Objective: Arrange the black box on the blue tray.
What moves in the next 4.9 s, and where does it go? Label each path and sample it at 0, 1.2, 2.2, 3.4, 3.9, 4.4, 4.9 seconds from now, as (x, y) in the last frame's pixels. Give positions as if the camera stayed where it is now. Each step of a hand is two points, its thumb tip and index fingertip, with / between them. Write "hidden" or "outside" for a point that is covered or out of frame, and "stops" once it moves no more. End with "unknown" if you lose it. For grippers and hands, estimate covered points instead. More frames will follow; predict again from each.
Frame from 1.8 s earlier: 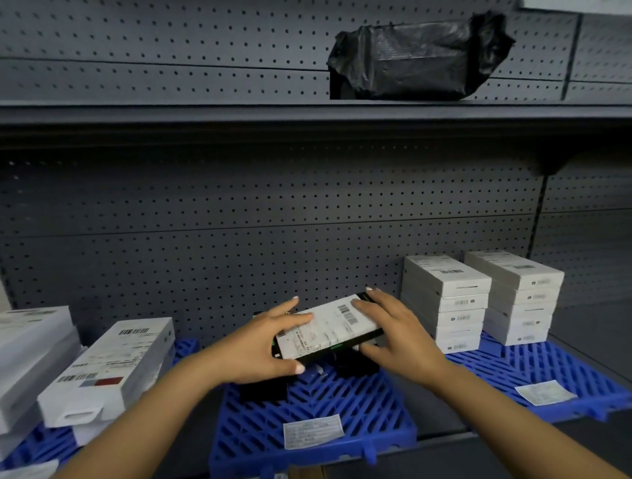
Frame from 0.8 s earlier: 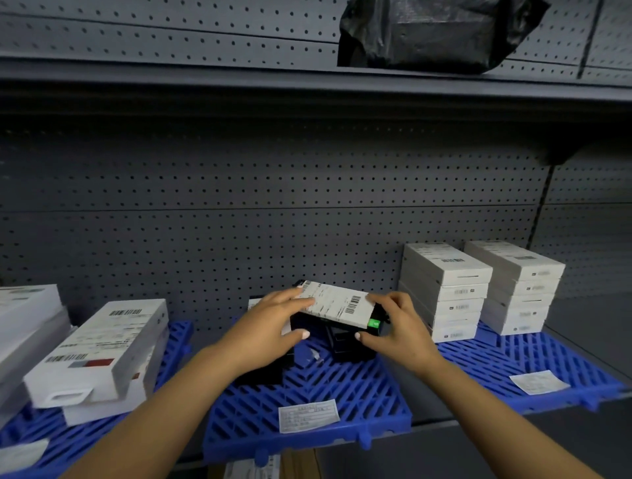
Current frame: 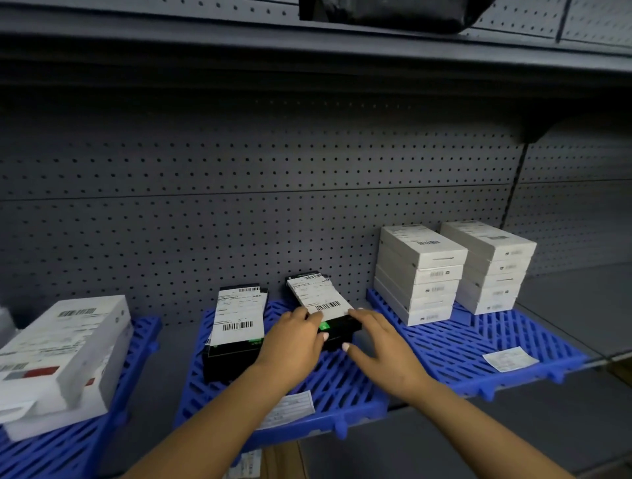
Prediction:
black box with white label: (237, 318) (237, 318) (243, 303) (241, 312) (238, 306) (228, 307) (222, 309)
left hand: (327, 327)/(323, 304) (314, 328)/(314, 292) (278, 323)/(278, 294) (198, 371)/(221, 328) (218, 365)/(212, 311) (221, 354)/(211, 309) (217, 356)/(209, 309)
right hand: (343, 341)/(348, 304) (351, 320)/(341, 301) (322, 323)/(317, 290) (244, 361)/(240, 331) (243, 354)/(240, 321) (228, 369)/(241, 323) (230, 358)/(237, 323)

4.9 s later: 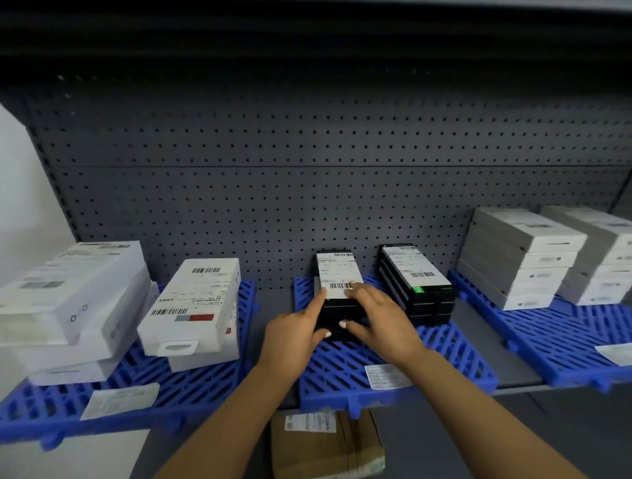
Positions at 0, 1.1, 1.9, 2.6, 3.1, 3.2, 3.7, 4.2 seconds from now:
black box with white label: (339, 277) (371, 268) (379, 261) (391, 264) (394, 264) (396, 268) (388, 264) (353, 281)
pair of stacked black boxes: (337, 322) (327, 286) (313, 289) (312, 295) (304, 299) (306, 301) (306, 297) (311, 298)
left hand: (331, 319)/(323, 276) (347, 321)/(339, 286) (337, 312)/(328, 274) (315, 307)/(336, 276) (356, 321)/(345, 294) (350, 324)/(344, 298) (352, 322)/(342, 296) (320, 336)/(311, 284)
right hand: (340, 323)/(343, 291) (378, 309)/(376, 281) (392, 301)/(390, 271) (399, 304)/(399, 274) (401, 306)/(403, 275) (402, 309)/(404, 278) (394, 305)/(398, 273) (365, 318)/(362, 286)

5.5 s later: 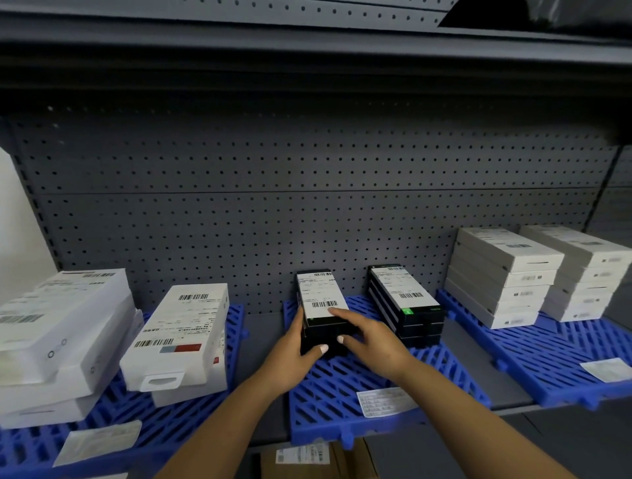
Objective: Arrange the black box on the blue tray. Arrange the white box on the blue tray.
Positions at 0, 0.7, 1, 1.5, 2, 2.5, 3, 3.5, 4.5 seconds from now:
white box with hang tab: (179, 332) (179, 332) (179, 332) (179, 332) (179, 332) (179, 332) (179, 332) (184, 330) (203, 319)
white box with hang tab: (193, 387) (193, 387) (193, 387) (193, 387) (193, 387) (193, 387) (193, 387) (193, 387) (179, 373)
left hand: (327, 345)/(313, 300) (318, 330)/(299, 292) (317, 333)/(314, 301) (317, 345)/(312, 297) (318, 341)/(312, 299) (313, 339)/(310, 282) (251, 357)/(243, 299) (159, 382)/(155, 343) (181, 388)/(174, 326)
right hand: (338, 337)/(328, 306) (337, 328)/(328, 297) (337, 330)/(327, 297) (338, 342)/(328, 298) (338, 342)/(327, 298) (343, 335)/(331, 289) (316, 367)/(298, 312) (209, 379)/(202, 320) (187, 375)/(203, 313)

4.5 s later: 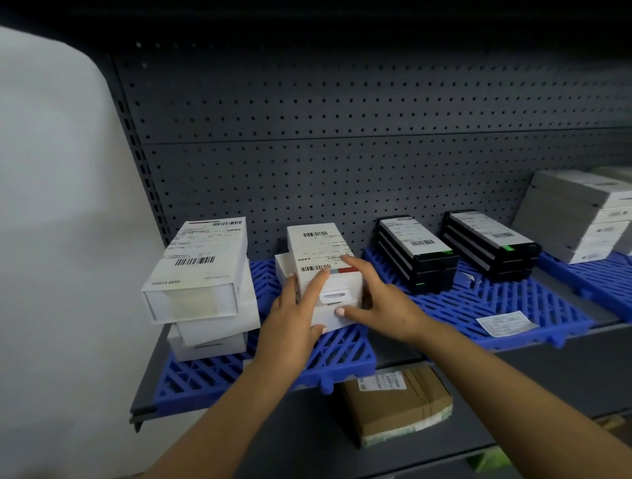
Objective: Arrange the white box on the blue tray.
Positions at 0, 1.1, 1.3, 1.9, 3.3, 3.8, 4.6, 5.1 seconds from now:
white box with hang tab: (324, 262) (367, 242) (382, 236) (386, 239) (326, 252) (318, 244) (316, 244) (316, 251)
white box with hang tab: (318, 309) (332, 292) (328, 274) (347, 290) (331, 303) (327, 293) stops
left hand: (324, 321)/(326, 264) (360, 316)/(334, 274) (384, 308)/(353, 274) (348, 302)/(351, 268) (313, 289)/(309, 245) (301, 275)/(299, 240) (296, 276)/(299, 237) (309, 281)/(304, 225)
right hand: (337, 308)/(343, 252) (398, 294)/(397, 238) (409, 285)/(412, 228) (413, 275)/(417, 227) (349, 293)/(346, 243) (340, 282)/(335, 240) (338, 278)/(332, 239) (360, 270)/(355, 221)

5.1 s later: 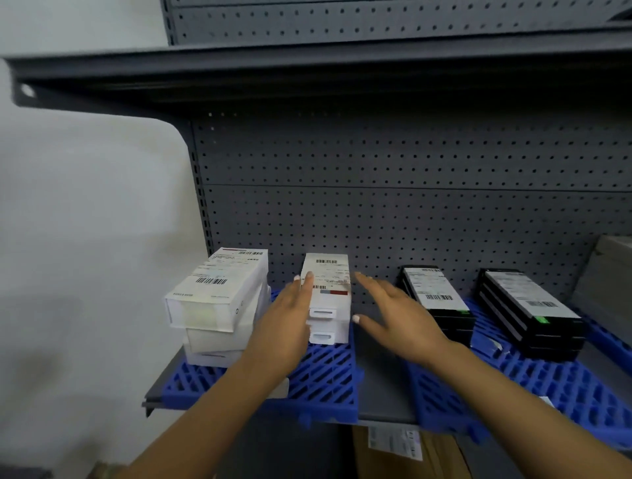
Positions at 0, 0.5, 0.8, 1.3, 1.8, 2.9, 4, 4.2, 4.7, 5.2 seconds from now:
white box with yellowish seal: (219, 285) (219, 285) (219, 285) (225, 285) (229, 286) (321, 269) stops
white box with hang tab: (227, 332) (227, 332) (227, 332) (227, 332) (227, 332) (227, 332) (208, 301) (206, 301) (211, 302) (216, 301)
left hand: (306, 316)/(306, 264) (280, 374)/(274, 326) (220, 373)/(210, 322) (194, 340)/(183, 284) (195, 338)/(190, 288) (297, 310)/(295, 259) (166, 315)/(175, 297) (175, 295)/(188, 278) (196, 326)/(204, 290) (192, 341)/(188, 300)
right hand: (354, 313)/(356, 266) (323, 342)/(314, 298) (283, 347)/(275, 298) (217, 334)/(238, 268) (201, 350)/(231, 276) (332, 302)/(348, 257) (216, 334)/(235, 291) (212, 337)/(226, 301) (235, 339)/(224, 311) (231, 344)/(230, 299)

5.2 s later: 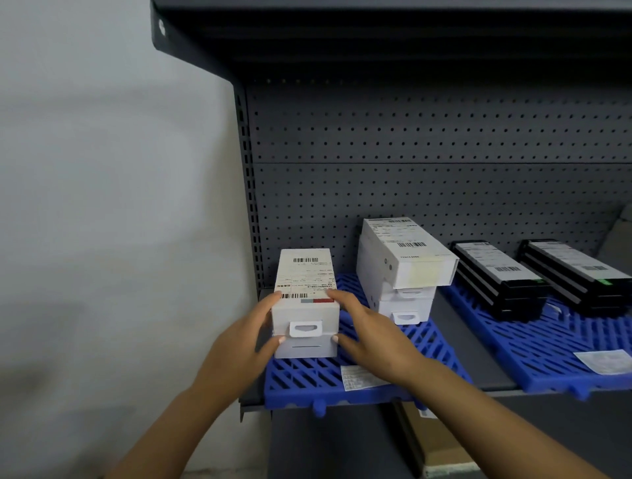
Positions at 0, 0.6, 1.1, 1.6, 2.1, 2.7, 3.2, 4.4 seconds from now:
white box with yellowish seal: (408, 251) (408, 251) (408, 251) (408, 251) (408, 251) (412, 248) (380, 227) (304, 245)
white box with hang tab: (305, 289) (304, 272) (304, 269) (304, 269) (308, 268) (308, 268) (308, 268) (306, 294)
white box with slotted end: (306, 347) (304, 322) (305, 317) (305, 317) (308, 310) stops
left hand: (287, 334)/(282, 290) (285, 309)/(278, 271) (288, 305)/(280, 268) (284, 305)/(281, 267) (310, 277)/(302, 234) (422, 290)/(411, 237) (376, 267)/(376, 223) (295, 275)/(291, 239)
right hand: (332, 332)/(327, 286) (327, 310)/(326, 269) (332, 300)/(328, 262) (346, 307)/(332, 261) (360, 280)/(359, 225) (439, 282)/(440, 236) (407, 262)/(405, 225) (328, 273)/(325, 238)

